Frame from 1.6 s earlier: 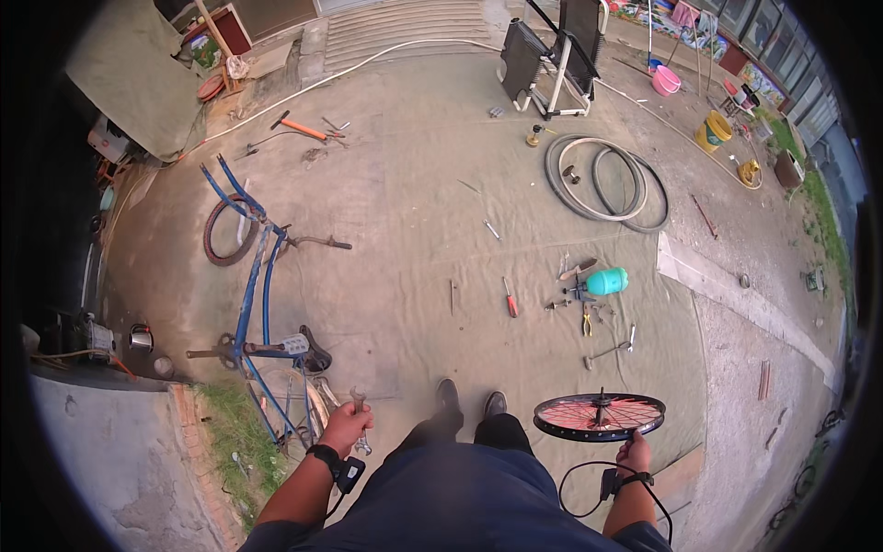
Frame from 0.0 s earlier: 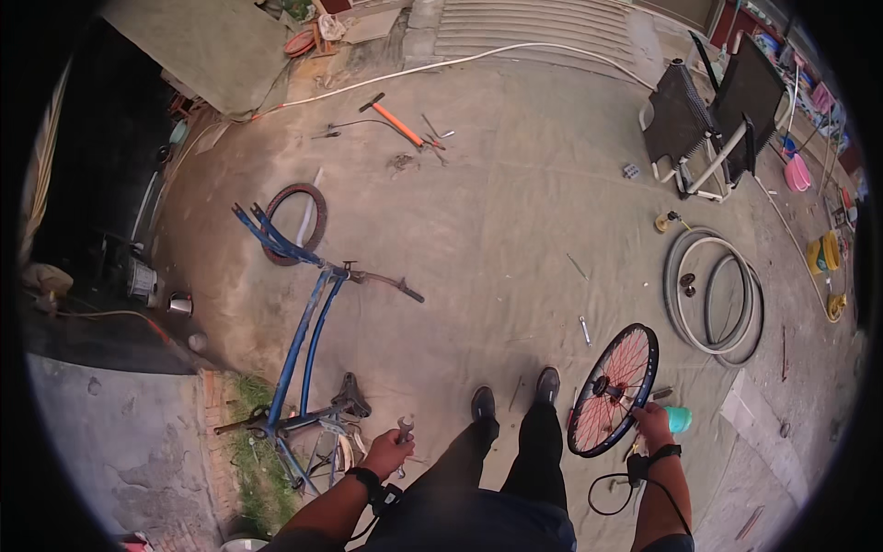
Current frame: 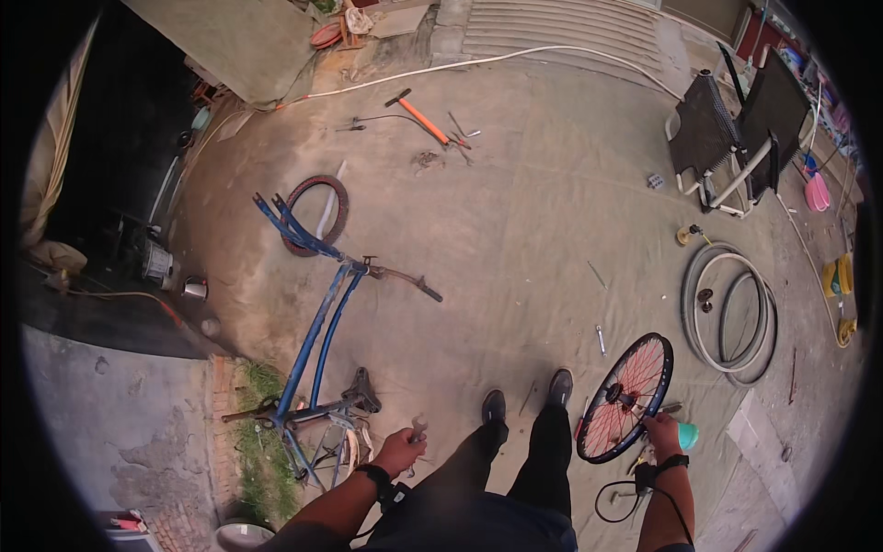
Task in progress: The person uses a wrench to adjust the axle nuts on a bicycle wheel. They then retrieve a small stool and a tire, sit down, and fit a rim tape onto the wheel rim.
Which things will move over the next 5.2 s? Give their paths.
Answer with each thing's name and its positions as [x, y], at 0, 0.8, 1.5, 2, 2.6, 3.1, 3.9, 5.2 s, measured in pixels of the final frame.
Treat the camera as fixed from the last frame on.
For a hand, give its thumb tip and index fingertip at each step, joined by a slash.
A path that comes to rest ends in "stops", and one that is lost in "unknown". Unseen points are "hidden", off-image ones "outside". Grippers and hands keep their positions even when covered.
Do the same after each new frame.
black bicycle wheel with red spokes: [624, 397] [620, 322] [611, 298] [612, 304] [640, 298] [613, 298] [595, 304] [585, 308]
open-ended steel wrench: [415, 446] [465, 440] [483, 413] [498, 393] [556, 345] [552, 351] [537, 352] [529, 358]
left hand: [425, 445]/[424, 443] [474, 440]/[471, 437] [489, 411]/[488, 409] [504, 388]/[504, 388] [562, 332]/[563, 342] [558, 335]/[561, 343] [548, 354]/[548, 348] [541, 353]/[542, 351]
right hand: [645, 418]/[647, 426] [638, 332]/[639, 337] [611, 290]/[611, 296] [616, 304]/[616, 309] [675, 320]/[669, 329] [651, 335]/[647, 344] [626, 345]/[634, 351] [618, 347]/[618, 351]

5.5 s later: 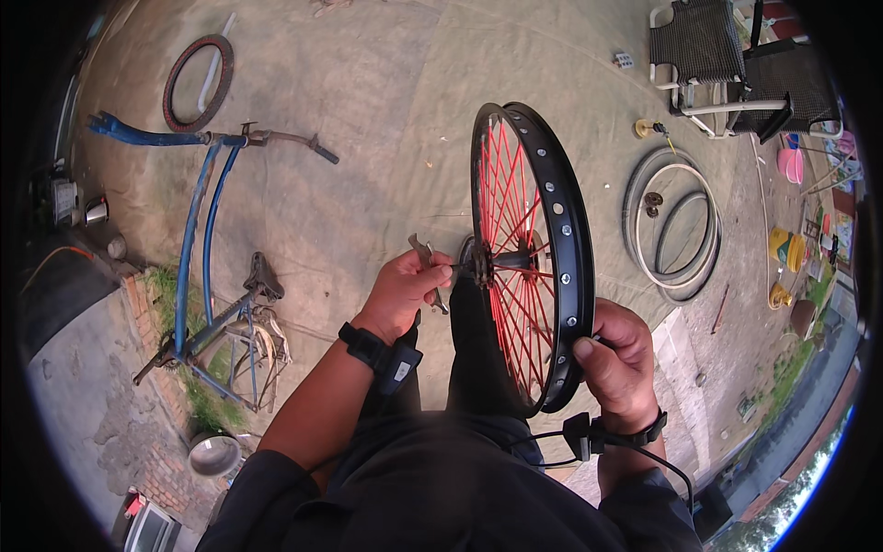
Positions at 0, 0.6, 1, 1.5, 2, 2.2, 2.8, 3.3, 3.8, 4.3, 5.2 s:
black bicycle wheel with red spokes: [528, 259] [519, 256] [510, 256] [503, 259] [503, 262] [503, 262] [495, 264] [487, 260] [488, 241] [482, 241] [430, 225]
open-ended steel wrench: [429, 272] [423, 274] [416, 276] [410, 275] [402, 285] [399, 291] [391, 293] [389, 296] [390, 296] [393, 287] [415, 344]
silver axle nut: [450, 268] [444, 266] [438, 265] [431, 267] [428, 268] [426, 266] [424, 272] [422, 269] [394, 255] [392, 257] [383, 229]
left hand: [447, 270]/[448, 262] [442, 271]/[442, 261] [434, 270]/[436, 260] [429, 272]/[429, 260] [422, 270]/[427, 263] [425, 271]/[428, 268] [423, 275]/[424, 274] [421, 280]/[417, 282] [409, 274]/[409, 293] [411, 272]/[399, 294] [447, 324]/[419, 291]
right hand: [575, 343]/[568, 348] [572, 352]/[559, 348] [562, 351]/[551, 351] [556, 359]/[544, 353] [565, 365]/[542, 349] [565, 367]/[540, 350] [556, 368]/[534, 352] [552, 364]/[528, 345] [558, 353]/[533, 333] [552, 347]/[525, 320] [468, 262]/[451, 264]

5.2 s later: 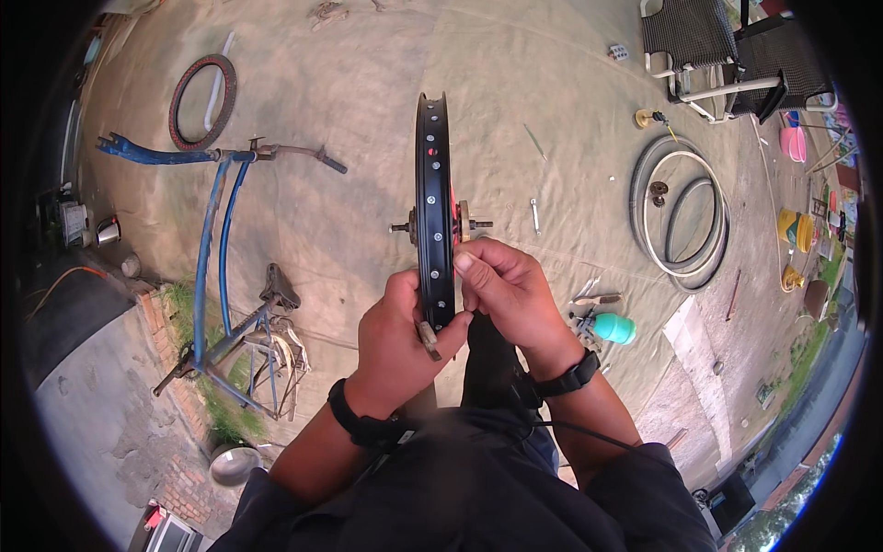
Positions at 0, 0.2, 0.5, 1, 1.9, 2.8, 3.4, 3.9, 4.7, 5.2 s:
black bicycle wheel with red spokes: [436, 221] [417, 236] [408, 249] [412, 248] [407, 255] [421, 263] stops
open-ended steel wrench: [428, 335] [378, 326] [360, 344] [351, 358] [346, 359] [362, 366] stops
silver axle nut: hidden [517, 261] [511, 262] [510, 259] [517, 250] [479, 263] stops
left hand: [458, 315]/[429, 284] [428, 312]/[399, 279] [412, 328]/[389, 293] [410, 338]/[384, 301] [406, 340]/[381, 306] [424, 349]/[398, 312] [429, 345]/[402, 310] stops
right hand: [474, 254]/[458, 257] [516, 259]/[503, 242] [511, 271]/[500, 248] [511, 259]/[499, 246] [527, 252]/[510, 243] [480, 265]/[481, 256] stops

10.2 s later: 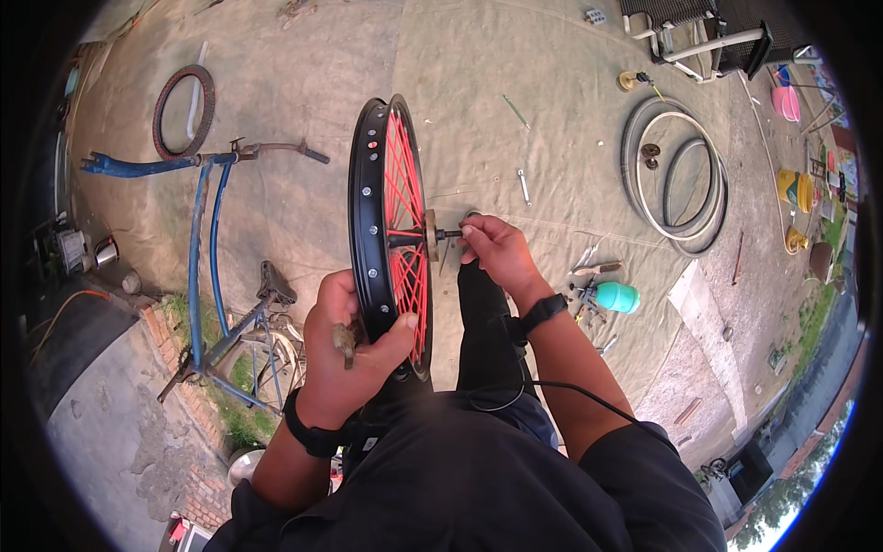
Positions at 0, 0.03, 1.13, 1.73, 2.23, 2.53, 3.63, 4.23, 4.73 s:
black bicycle wheel with red spokes: [390, 237] [390, 238] [400, 241] [408, 238] [416, 237] [419, 224] [468, 76] outside outside
open-ended steel wrench: [344, 344] [343, 344] [353, 346] [359, 346] [366, 344] [369, 326] [441, 98] outside outside
silver axle nut: [462, 233] [462, 233] [469, 238] [469, 236] [473, 237] [485, 223] [526, 85] outside outside
left hand: [408, 320]/[379, 285] [408, 320]/[379, 285] [418, 321]/[387, 287] [427, 319]/[397, 284] [434, 319]/[403, 285] [436, 301]/[407, 270] [492, 97]/[463, 99] outside outside
right hand: [464, 231]/[460, 227] [465, 231]/[460, 228] [474, 221]/[466, 243] [505, 222]/[479, 239] [504, 225]/[481, 253] [494, 245]/[480, 264] [478, 173]/[500, 175] outside outside

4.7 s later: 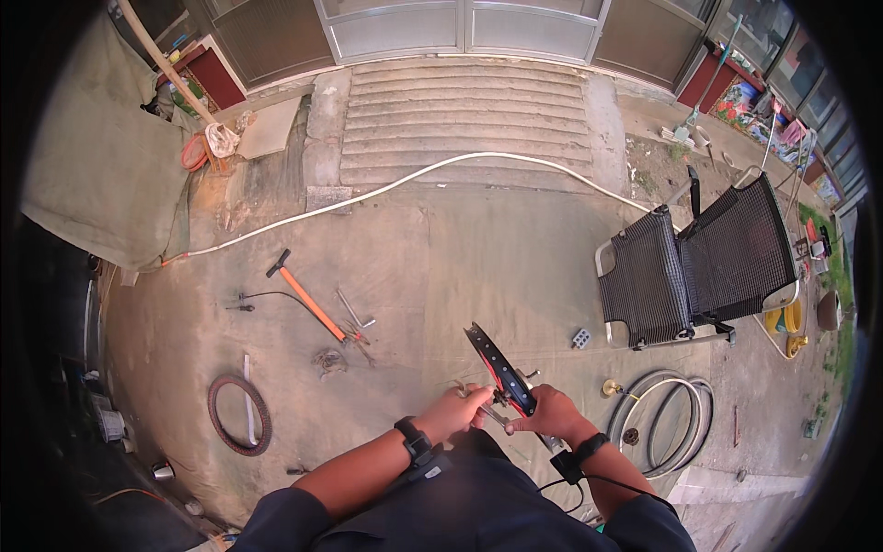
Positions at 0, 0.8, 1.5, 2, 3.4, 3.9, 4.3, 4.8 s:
black bicycle wheel with red spokes: [508, 379] [524, 162] [565, 101] [549, 45] outside outside outside outside
silver axle nut: [537, 373] [549, 161] hidden hidden hidden hidden hidden hidden
aluminium-framed screen door: [393, 25] [393, 25] [393, 25] outside outside outside outside hidden
left hand: [488, 387]/[490, 404] [524, 130]/[521, 150] outside outside [350, 4]/[354, 12] outside outside outside
right hand: [507, 431]/[522, 402] [546, 184]/[555, 186] [570, 99]/[583, 110] [562, 46]/[568, 53] outside outside outside outside

